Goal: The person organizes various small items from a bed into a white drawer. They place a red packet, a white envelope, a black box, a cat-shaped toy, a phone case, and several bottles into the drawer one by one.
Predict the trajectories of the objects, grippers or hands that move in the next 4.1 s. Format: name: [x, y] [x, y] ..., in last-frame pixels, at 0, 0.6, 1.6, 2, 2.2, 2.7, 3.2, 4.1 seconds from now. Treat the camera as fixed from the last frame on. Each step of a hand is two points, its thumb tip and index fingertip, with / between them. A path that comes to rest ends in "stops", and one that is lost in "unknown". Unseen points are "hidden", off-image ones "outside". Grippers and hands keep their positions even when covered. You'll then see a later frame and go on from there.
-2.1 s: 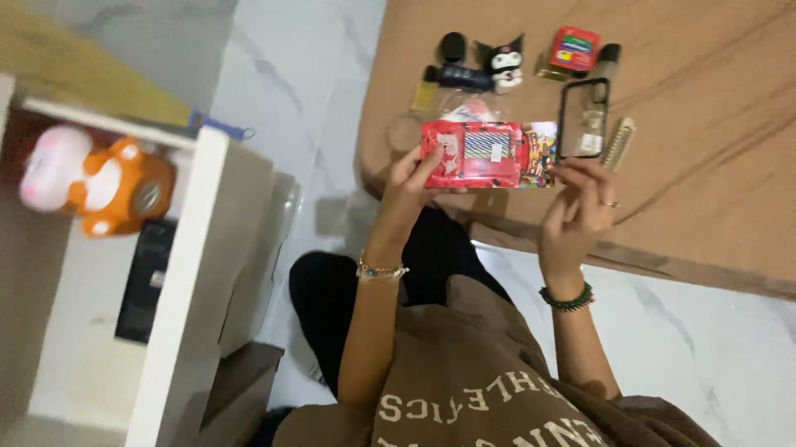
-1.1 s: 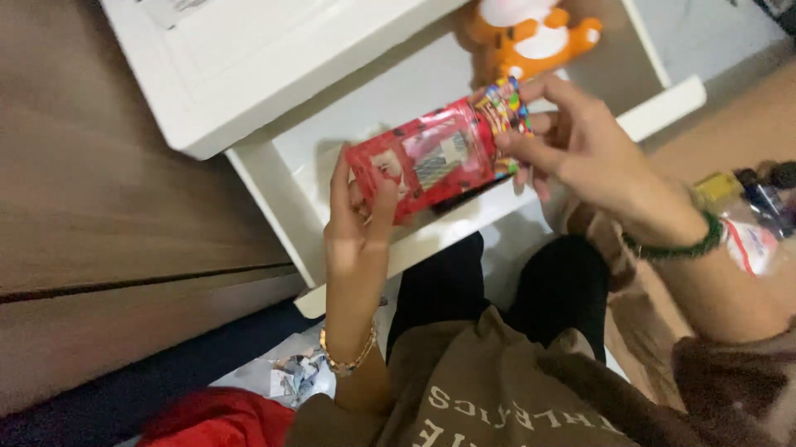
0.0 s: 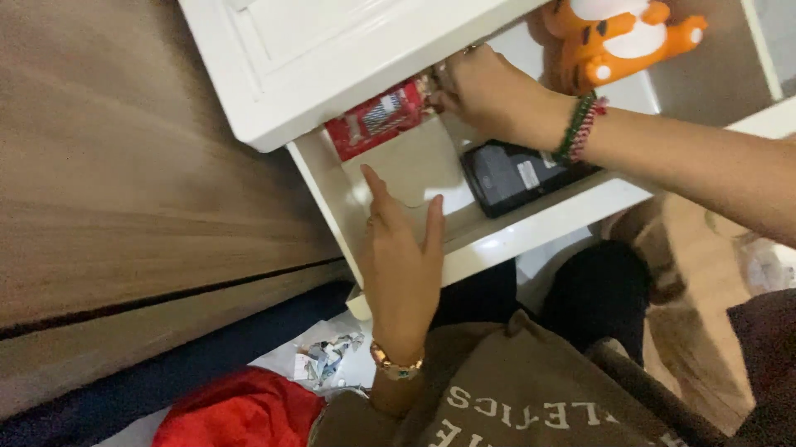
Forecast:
red packet: [383, 118] [366, 112] stops
clear bag of white cotton pads: outside outside outside outside outside outside [483, 171] [393, 194]
left hand: [441, 203]/[361, 168] [689, 210]/[697, 166] outside [785, 268]/[785, 239] [785, 271]/[794, 239] [773, 262]/[779, 206] [441, 209]/[390, 166] [422, 201]/[387, 180]
right hand: [438, 93]/[455, 88] [716, 223]/[727, 178] outside outside outside outside [539, 180]/[551, 116] [487, 186]/[480, 156]

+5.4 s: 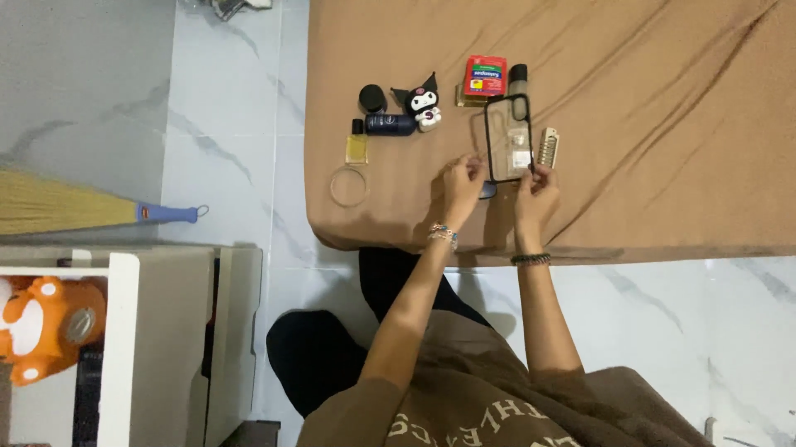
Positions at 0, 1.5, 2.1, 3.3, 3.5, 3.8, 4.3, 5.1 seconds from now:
clear phone case with black rim: [509, 138] outside [1, 431] [38, 419] [29, 416] stops
thin roll of clear tape: [347, 186] [347, 186] [347, 186] [347, 186] [347, 186] [347, 186] [347, 186] [323, 202]
left hand: [484, 162]/[478, 157] outside outside outside outside outside [313, 216]/[315, 211] [298, 213]/[292, 212]
right hand: [527, 173]/[533, 168] outside outside [31, 365]/[6, 386] outside [131, 372]/[112, 367] [382, 207]/[383, 202] [345, 202]/[356, 199]

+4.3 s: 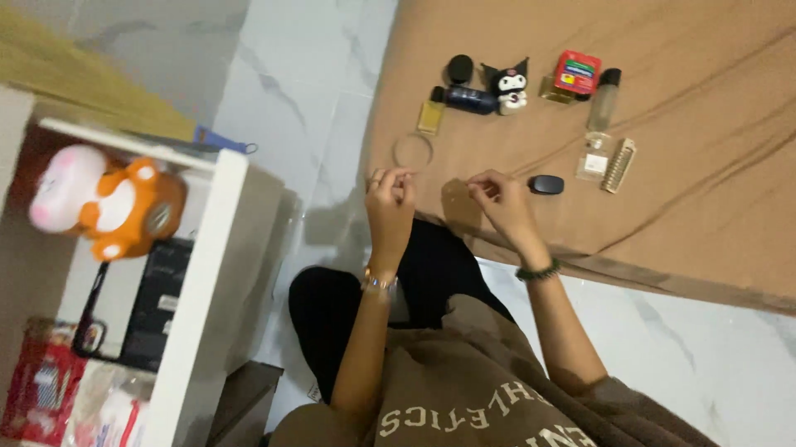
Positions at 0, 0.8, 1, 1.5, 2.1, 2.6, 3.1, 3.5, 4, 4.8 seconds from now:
thin roll of clear tape: [412, 151] [407, 167] [389, 184] [244, 271] [199, 203] [206, 211] [206, 221] stops
left hand: [404, 178]/[408, 174] [387, 173]/[381, 170] [368, 198]/[361, 192] [213, 308]/[185, 290] [140, 306]/[127, 291] [165, 312]/[150, 295] [130, 307]/[127, 288] [292, 208]/[291, 186] [470, 115]/[476, 112] [475, 86]/[448, 61]
right hand: [467, 186]/[468, 182] [428, 173]/[439, 173] [417, 186]/[427, 180] [261, 230]/[258, 225] [186, 167]/[185, 170] [225, 168]/[232, 197] [133, 234]/[128, 239] [339, 208]/[334, 202] [486, 129]/[481, 124] [487, 92]/[477, 59]

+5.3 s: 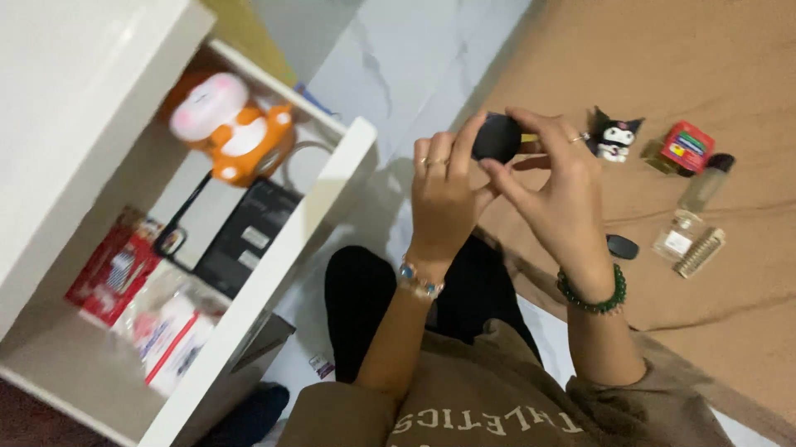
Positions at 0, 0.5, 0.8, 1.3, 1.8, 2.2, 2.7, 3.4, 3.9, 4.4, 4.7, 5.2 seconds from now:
small jar with round black lid: [496, 138] [273, 161] [287, 164] [294, 170] [301, 176] stops
yellow perfume bottle with black cap: [530, 136] [530, 136] [530, 136] [530, 136] [530, 136] [530, 136] [529, 150] [473, 170] [225, 263] [124, 240] [163, 241] [176, 248]
left hand: [504, 154]/[488, 115] [300, 224]/[248, 188] [265, 229]/[251, 217] [259, 227]/[267, 218] [251, 226]/[253, 214] [520, 179]/[527, 175] [518, 156]/[518, 143] [452, 198]/[445, 160] [234, 286]/[191, 263] [151, 319]/[118, 297] [126, 334]/[121, 306] [143, 331]/[149, 308]
right hand: [482, 161]/[511, 109] [282, 186]/[271, 134] [288, 187]/[298, 154] [320, 176]/[315, 166] [430, 112]/[429, 123] [545, 175]/[545, 173] [529, 160]/[536, 160] [480, 185]/[493, 176] [253, 271]/[244, 215] [153, 227]/[138, 217] [184, 243]/[167, 225] [194, 241]/[183, 230]

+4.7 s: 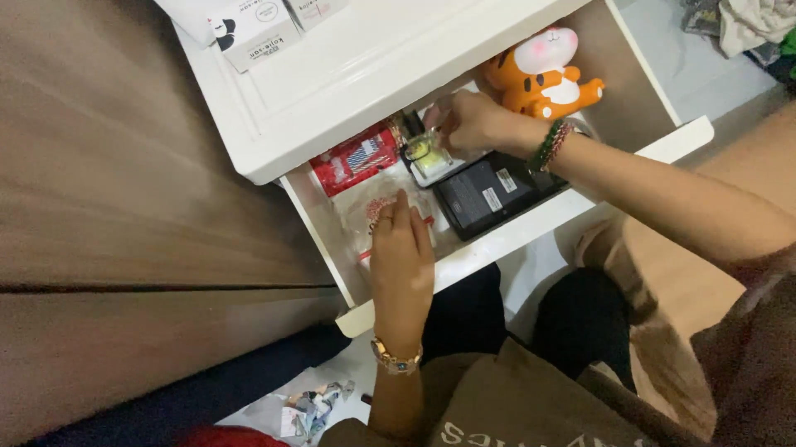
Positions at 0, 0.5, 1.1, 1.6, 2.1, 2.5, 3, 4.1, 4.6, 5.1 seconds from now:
yellow perfume bottle with black cap: outside outside outside outside outside outside outside [579, 170] [449, 123] [450, 139]
left hand: [413, 210]/[406, 185] [420, 215]/[420, 198] [474, 222]/[469, 190] [747, 278]/[754, 271] outside outside outside [559, 212]/[551, 181] [459, 199]/[459, 191] [466, 204]/[466, 191]
right hand: [435, 159]/[425, 138] [438, 162]/[434, 148] [511, 190]/[521, 145] [758, 301]/[780, 281] outside outside outside [605, 182]/[582, 160] [466, 129]/[463, 112] [470, 141]/[463, 129]

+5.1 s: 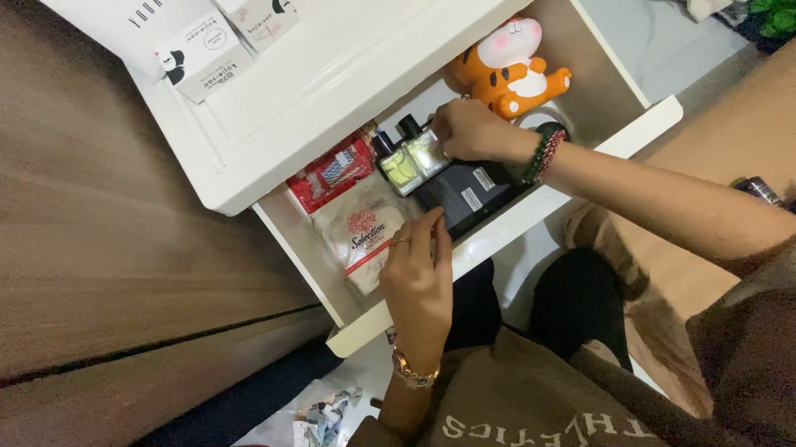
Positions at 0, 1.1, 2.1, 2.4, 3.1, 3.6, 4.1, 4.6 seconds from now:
clear perfume bottle with white label: outside outside outside outside outside [571, 165] [444, 98] [443, 121]
left hand: [442, 224]/[441, 211] [770, 286]/[786, 280] outside outside [775, 250]/[777, 213] [560, 215]/[542, 190] [470, 199]/[454, 180] [468, 197]/[458, 179]
right hand: [445, 149]/[436, 137] outside outside outside outside [567, 176]/[564, 148] [466, 118]/[459, 98] [460, 94]/[457, 104]

